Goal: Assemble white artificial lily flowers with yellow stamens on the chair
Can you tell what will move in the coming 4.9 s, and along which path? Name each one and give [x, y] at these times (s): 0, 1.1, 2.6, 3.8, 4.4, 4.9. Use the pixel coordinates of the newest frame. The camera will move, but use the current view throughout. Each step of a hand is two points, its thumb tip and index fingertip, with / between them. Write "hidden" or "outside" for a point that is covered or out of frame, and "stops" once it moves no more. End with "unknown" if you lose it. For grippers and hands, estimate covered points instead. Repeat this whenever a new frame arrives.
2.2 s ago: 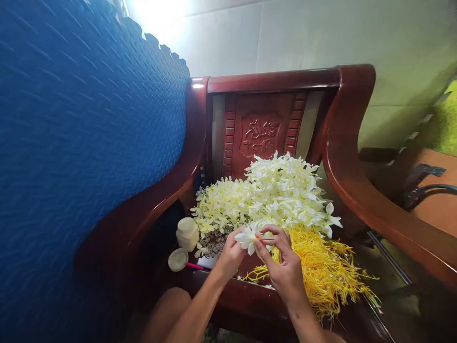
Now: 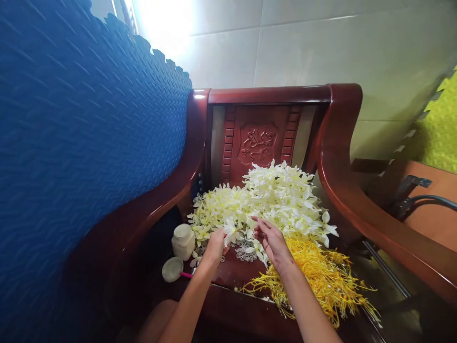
white artificial lily on a yellow stamen stem: [230, 232] [235, 230] [241, 232] [240, 233] [244, 233] [241, 236]
left hand: [229, 229]/[229, 239] [238, 231]/[237, 238] [241, 233]/[241, 238] [232, 239]/[237, 247] [240, 237]/[243, 247] [233, 240]/[240, 246]

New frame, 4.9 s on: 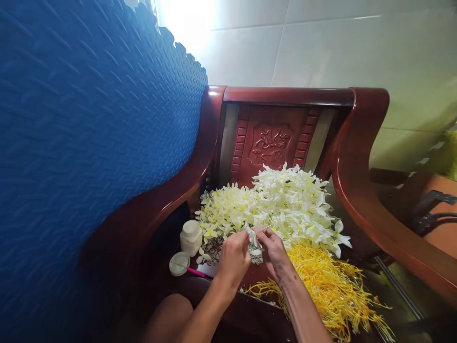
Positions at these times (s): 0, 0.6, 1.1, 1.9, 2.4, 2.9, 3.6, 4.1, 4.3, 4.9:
white artificial lily on a yellow stamen stem: [252, 238] [235, 221] [221, 213] [223, 212] [229, 214] [235, 217] [249, 226] [250, 227] stops
white fabric petal layer: hidden hidden hidden hidden [284, 219] [283, 210] [276, 214] [271, 212] [275, 212] [279, 212]
left hand: [243, 241]/[250, 248] [234, 224]/[237, 235] [223, 215]/[229, 222] [225, 215]/[228, 223] [231, 218]/[234, 226] [238, 223]/[240, 232] [248, 232]/[249, 242] [249, 233]/[250, 244] stops
right hand: [256, 228]/[258, 236] [257, 218]/[247, 219] [239, 228]/[237, 226] [241, 225]/[242, 220] [282, 222]/[282, 216] [285, 209]/[281, 208] [278, 212]/[274, 212] [273, 211]/[269, 210] [280, 212]/[274, 209] [283, 212]/[279, 211]

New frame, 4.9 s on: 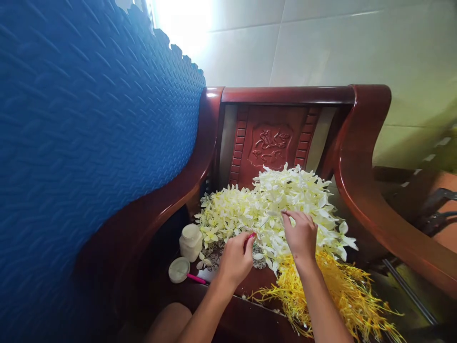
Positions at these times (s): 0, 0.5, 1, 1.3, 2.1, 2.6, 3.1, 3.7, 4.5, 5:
white fabric petal layer: [281, 214] [268, 218] [266, 220] [269, 219] [265, 221] [259, 225] hidden hidden hidden hidden
left hand: [252, 238]/[254, 249] [250, 239]/[253, 249] [249, 240]/[252, 249] [249, 242]/[250, 251] [248, 240]/[252, 248] [247, 234]/[251, 243] [248, 241]/[255, 243] [248, 248]/[259, 243] [249, 248]/[258, 247] [248, 242]/[255, 247]
right hand: [285, 214]/[281, 213] [270, 219]/[265, 218] [269, 220]/[264, 220] [272, 218]/[268, 218] [267, 220]/[262, 220] [267, 222]/[261, 225] [266, 228]/[261, 228] [269, 233]/[266, 232] [268, 235]/[269, 237] [270, 232]/[268, 231]

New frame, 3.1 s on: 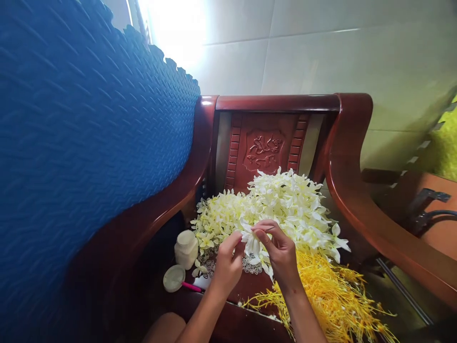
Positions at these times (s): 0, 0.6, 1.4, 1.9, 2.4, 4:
white artificial lily on a yellow stamen stem: [250, 239] [248, 239] [250, 239] [250, 239] [250, 241] [245, 253]
right hand: [257, 232]/[253, 232] [260, 237]/[257, 236] [260, 239]/[260, 241] [261, 236]/[260, 235] [260, 239]/[259, 237] [261, 242]/[253, 241]

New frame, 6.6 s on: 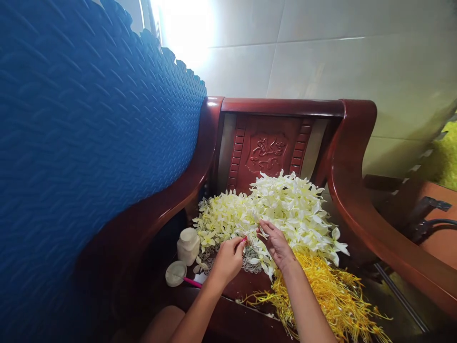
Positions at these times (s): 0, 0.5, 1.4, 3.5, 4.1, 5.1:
white artificial lily on a yellow stamen stem: [247, 236] [249, 232] [253, 240] [244, 246] [248, 244] [251, 250]
left hand: [246, 241]/[249, 252] [248, 240]/[249, 248] [253, 247]/[252, 254] [240, 243]/[246, 240] [245, 245]/[251, 244] [249, 253]/[255, 255]
right hand: [260, 223]/[261, 222] [258, 227]/[255, 225] [265, 238]/[261, 229] [264, 261]/[261, 252] [260, 267]/[263, 249] [262, 258]/[259, 250]

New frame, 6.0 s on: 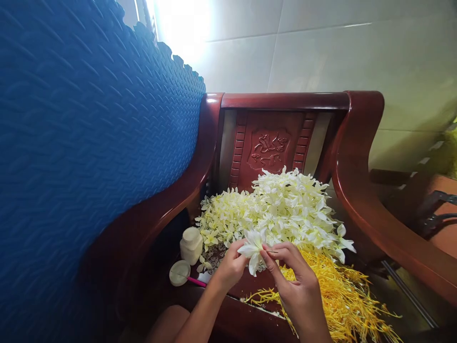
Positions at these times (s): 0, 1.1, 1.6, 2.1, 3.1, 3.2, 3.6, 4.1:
white artificial lily on a yellow stamen stem: [254, 250] [245, 242] [252, 247] [253, 255] [255, 251] [256, 252] stops
left hand: [255, 253]/[262, 254] [246, 253]/[246, 262] [249, 252]/[247, 270] [254, 255]/[255, 257] [253, 242]/[255, 251] [254, 242]/[253, 253] [254, 242]/[252, 252] [246, 236]/[250, 251]
right hand: [266, 256]/[263, 259] [295, 246]/[282, 237] [276, 259]/[276, 247] [265, 261]/[263, 253] [262, 257]/[263, 250] [263, 257]/[262, 250] [263, 259]/[261, 251] [288, 258]/[282, 237]

